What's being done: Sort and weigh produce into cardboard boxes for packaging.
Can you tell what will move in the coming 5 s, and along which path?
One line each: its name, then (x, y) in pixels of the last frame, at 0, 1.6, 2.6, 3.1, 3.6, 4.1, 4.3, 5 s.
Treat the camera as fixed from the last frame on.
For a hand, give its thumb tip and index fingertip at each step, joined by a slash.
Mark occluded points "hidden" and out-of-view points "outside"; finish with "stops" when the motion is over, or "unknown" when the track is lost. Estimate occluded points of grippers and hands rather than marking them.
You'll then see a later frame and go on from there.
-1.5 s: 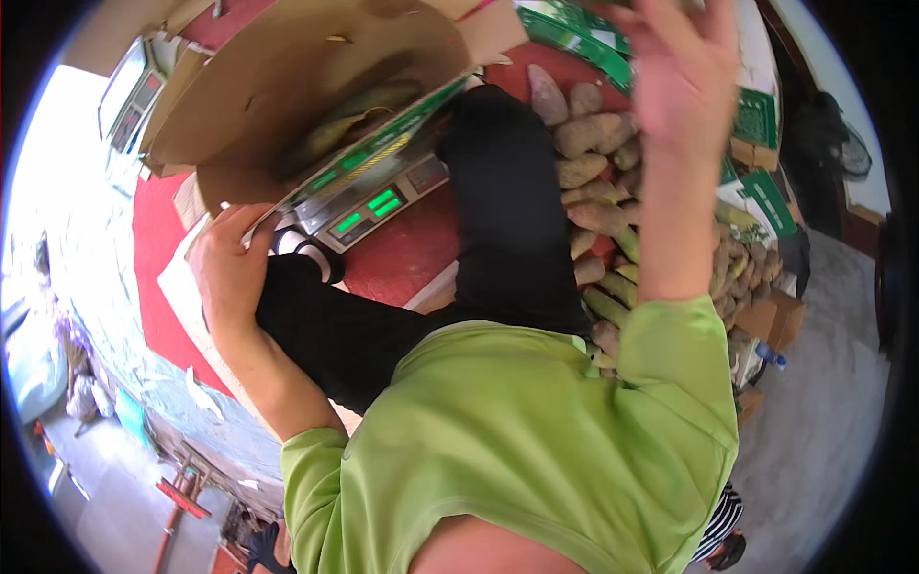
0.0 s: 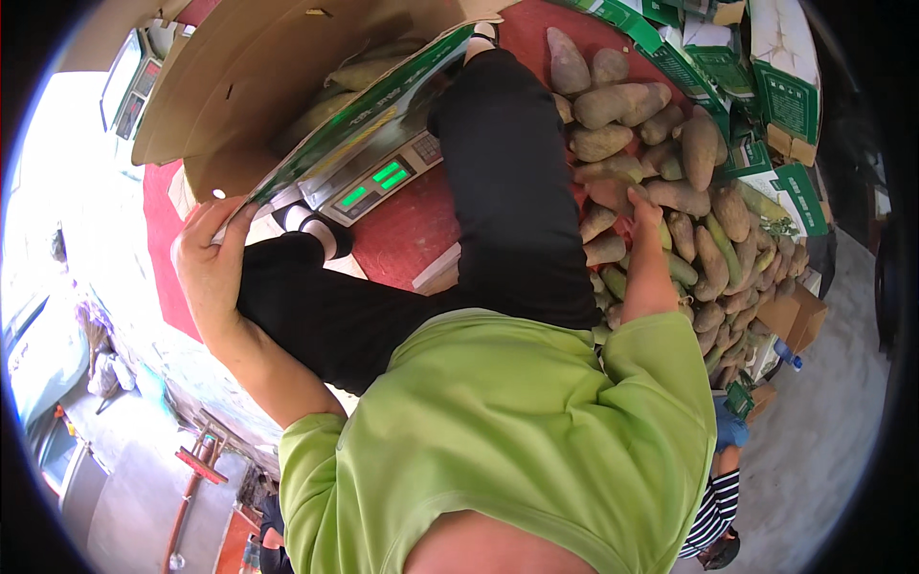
reddish-brown radish: (610, 194) (257, 161) stops
long brown radish: hidden hidden (597, 220) (599, 210) (603, 196) (652, 92) outside (384, 49)
left hand: (245, 211)/(239, 202) (255, 212)/(253, 202) (182, 205)/(203, 204) (189, 198)/(208, 199) (324, 254)/(305, 235) (451, 498)/(452, 495) (434, 564)/(420, 557) (427, 565)/outside
right hand: (627, 188)/(643, 200) (356, 17)/outside (607, 216)/(628, 216) (594, 199)/(607, 207) (578, 201)/(608, 197) (636, 101)/(678, 84) (681, 7)/outside (259, 53)/(246, 16)

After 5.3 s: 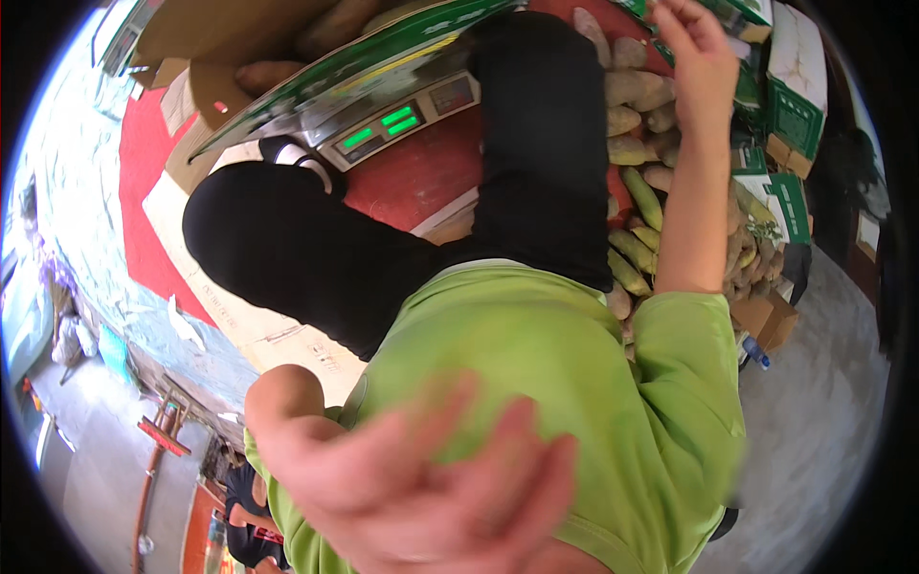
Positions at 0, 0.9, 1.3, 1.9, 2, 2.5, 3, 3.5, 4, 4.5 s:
plump brown radish: hidden (589, 208) (589, 208) (588, 208) (590, 202) (658, 100) (529, 34) (375, 5) stops
left hand: (478, 441)/(530, 466) (233, 153)/(236, 134) (237, 146)/(241, 123) (259, 141)/(255, 120) (245, 159)/(239, 136) (250, 133)/(217, 92) (250, 108)/(233, 77) (250, 104)/(234, 82) (254, 105)/(234, 86) (279, 104)/(250, 78)
right hand: (660, 17)/(663, 2) (605, 250)/(608, 246) (594, 211)/(606, 216) (563, 208)/(564, 213) (569, 199)/(568, 202) (657, 125)/(649, 106) outside (637, 54)/(637, 44) (608, 59)/(606, 51) outside

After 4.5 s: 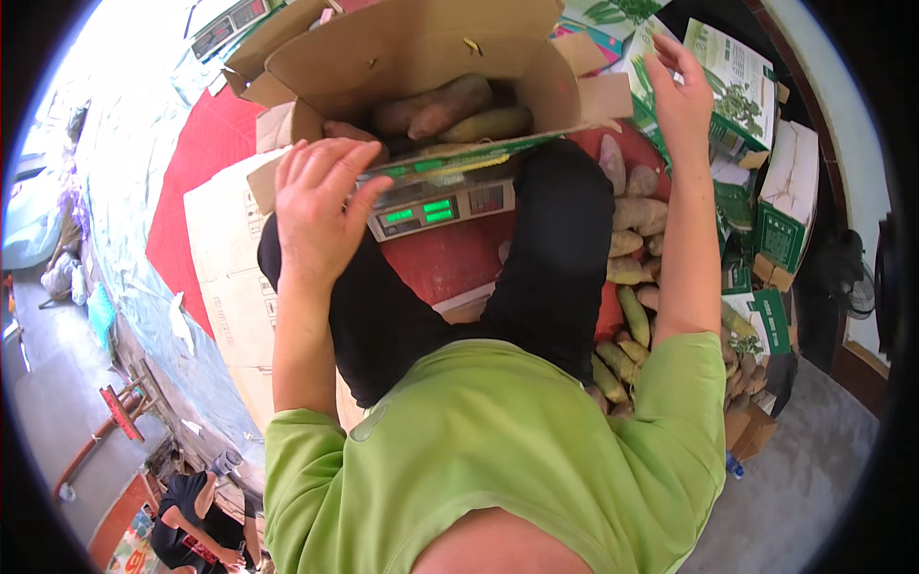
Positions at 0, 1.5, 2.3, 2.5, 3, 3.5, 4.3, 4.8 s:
green printed cardboard box with open flaps: (431, 103) (420, 100) (379, 101) (316, 92) (194, 280) (264, 387) (281, 386) (281, 368)
left hand: (383, 176)/(369, 147) (290, 156)/(299, 151) (277, 162)/(279, 157) (234, 189)/(234, 185) (176, 363)/(183, 350) (202, 343)/(207, 330) (191, 294)/(190, 280) (172, 285)/(167, 269)
right hand: (647, 56)/(654, 37) (594, 94)/(589, 88) (550, 56)/(553, 49) (490, 12)/outside (223, 178)/(226, 174) (303, 326)/(302, 318) (278, 337)/(274, 330) (340, 95)/(330, 87)

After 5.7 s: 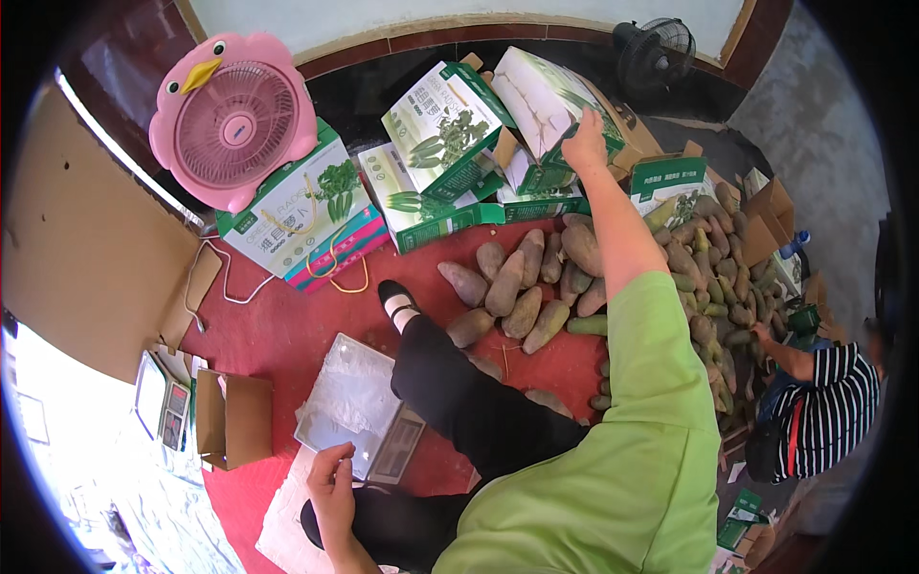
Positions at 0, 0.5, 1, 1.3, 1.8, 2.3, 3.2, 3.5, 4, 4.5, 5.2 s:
white and green carton with yellow handles: (553, 108) (565, 114) (562, 121) (567, 133) (515, 191) (504, 259) (333, 260) (302, 387) (324, 413) (323, 407) (314, 411)
dark green radish: hidden hidden hidden hidden hidden hidden hidden hidden (628, 344) (628, 344) (627, 375)
left hand: (346, 463)/(348, 450) (338, 455)/(339, 442) (333, 451)/(334, 438) (334, 445)/(334, 434) unknown
right hand: (571, 139)/(587, 108) (556, 224)/(560, 186) (566, 203)/(574, 185) (545, 257)/(549, 226) (580, 172)/(591, 153) (527, 296)/(522, 272) (382, 303)/(375, 300) (335, 412)/(334, 410) (413, 320)/(405, 315) (635, 358)/(634, 357) (667, 379)/(665, 367)

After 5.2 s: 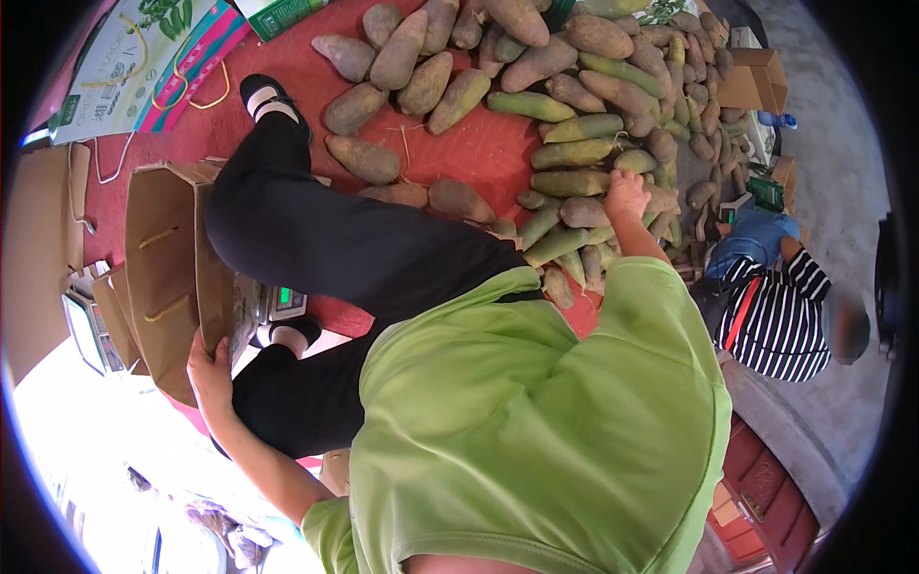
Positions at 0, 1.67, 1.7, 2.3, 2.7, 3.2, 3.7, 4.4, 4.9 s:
white and green carton with yellow handles: (184, 276) (177, 291) (173, 295) (173, 276) (174, 274) (180, 271) stops
dark green radish: (570, 182) hidden hidden hidden hidden hidden (201, 255) hidden hidden
thick green radish: (557, 244) (557, 244) (557, 244) (557, 244) (557, 244) (509, 219) (319, 66) hidden hidden
right hand: (616, 190)/(614, 175) (164, 278)/(158, 264) (163, 274)/(156, 260) (545, 192)/(543, 186) (493, 242)/(494, 215) (509, 233)/(508, 214) (389, 40)/outside (272, 85)/(266, 68) (541, 201)/(544, 192)

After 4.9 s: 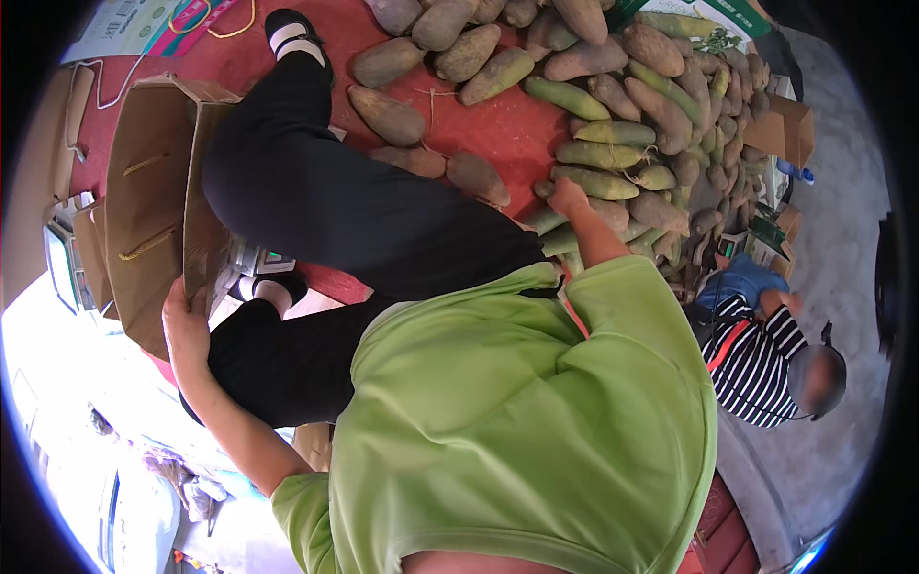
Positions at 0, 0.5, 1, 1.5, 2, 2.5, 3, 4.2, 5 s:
short green radish: (544, 218) (541, 216) (533, 177) outside (162, 197) hidden hidden hidden hidden
tapered gray-brown radish: (477, 178) (477, 178) (477, 178) (477, 178) (477, 178) (477, 178) (491, 175) (143, 30) hidden
left hand: (198, 293)/(197, 276) (198, 292)/(195, 276) (199, 291)/(196, 272) (202, 285)/(197, 265) (204, 285)/(196, 264) (197, 288)/(195, 270) (200, 292)/(197, 272) (209, 284)/(209, 258) (207, 286)/(200, 262)
right hand: (554, 195)/(558, 186) (549, 221)/(558, 201) (540, 173)/(548, 148) outside (188, 109)/(180, 88) (536, 147)/(533, 132) (473, 186)/(456, 172) unknown

